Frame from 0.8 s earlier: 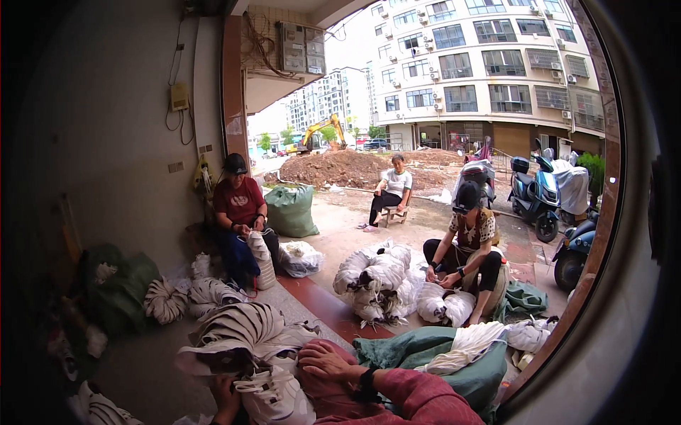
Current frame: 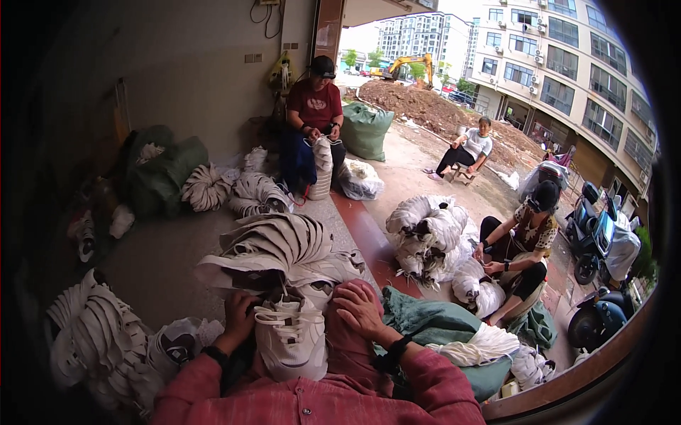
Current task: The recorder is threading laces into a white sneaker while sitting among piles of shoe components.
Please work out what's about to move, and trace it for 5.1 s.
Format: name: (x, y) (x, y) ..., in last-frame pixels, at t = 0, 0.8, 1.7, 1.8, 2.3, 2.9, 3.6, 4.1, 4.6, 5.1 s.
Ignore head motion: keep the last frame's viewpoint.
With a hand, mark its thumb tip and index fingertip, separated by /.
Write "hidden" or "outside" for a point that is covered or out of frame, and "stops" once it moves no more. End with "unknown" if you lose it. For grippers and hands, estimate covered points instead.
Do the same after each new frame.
white sneaker upper with laces: (291, 338) (291, 338) (291, 338) (291, 338) (288, 338) (289, 333) (263, 310) (245, 277) (234, 261) (243, 268)
unlaced white sneaker upper: hidden hidden hidden hidden hidden hidden hidden (273, 339) (286, 333) (295, 336)
nested stack of laced white sneaker uppers: (275, 246) (275, 246) (275, 246) (275, 246) (275, 246) (275, 246) (275, 246) (275, 246) (281, 235) (277, 231)
left hand: (256, 312)/(255, 301) (257, 312)/(257, 302) (255, 312)/(256, 302) (251, 315)/(252, 303) (264, 356)/(255, 317) (216, 282)/(203, 249) (256, 330)/(258, 280) (230, 262)/(227, 261) (213, 237)/(215, 235) (280, 313)/(289, 302)

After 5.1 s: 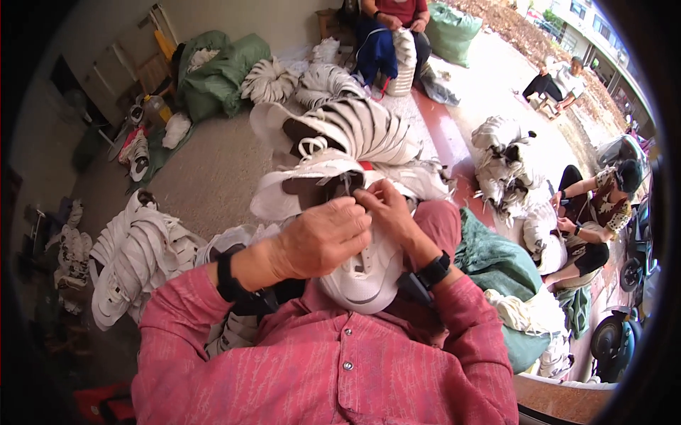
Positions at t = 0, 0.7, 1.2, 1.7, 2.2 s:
white sneaker upper with laces: (309, 178) (291, 149) (304, 173) (287, 176) (317, 159)
unlaced white sneaker upper: (362, 260) (340, 255) (355, 255) (347, 249) (352, 241)
nested stack of laced white sneaker uppers: (356, 127) (354, 132) (364, 131) (365, 135) (369, 136)
left hand: (351, 242)/(364, 229) (283, 187)/(299, 172) (314, 249)/(317, 246) (342, 189)/(360, 156) (304, 146)/(306, 139)
right hand: (361, 197)/(370, 197) (366, 213)/(359, 200) (367, 207)/(362, 196) (363, 194)/(354, 194) (366, 211)/(364, 197)

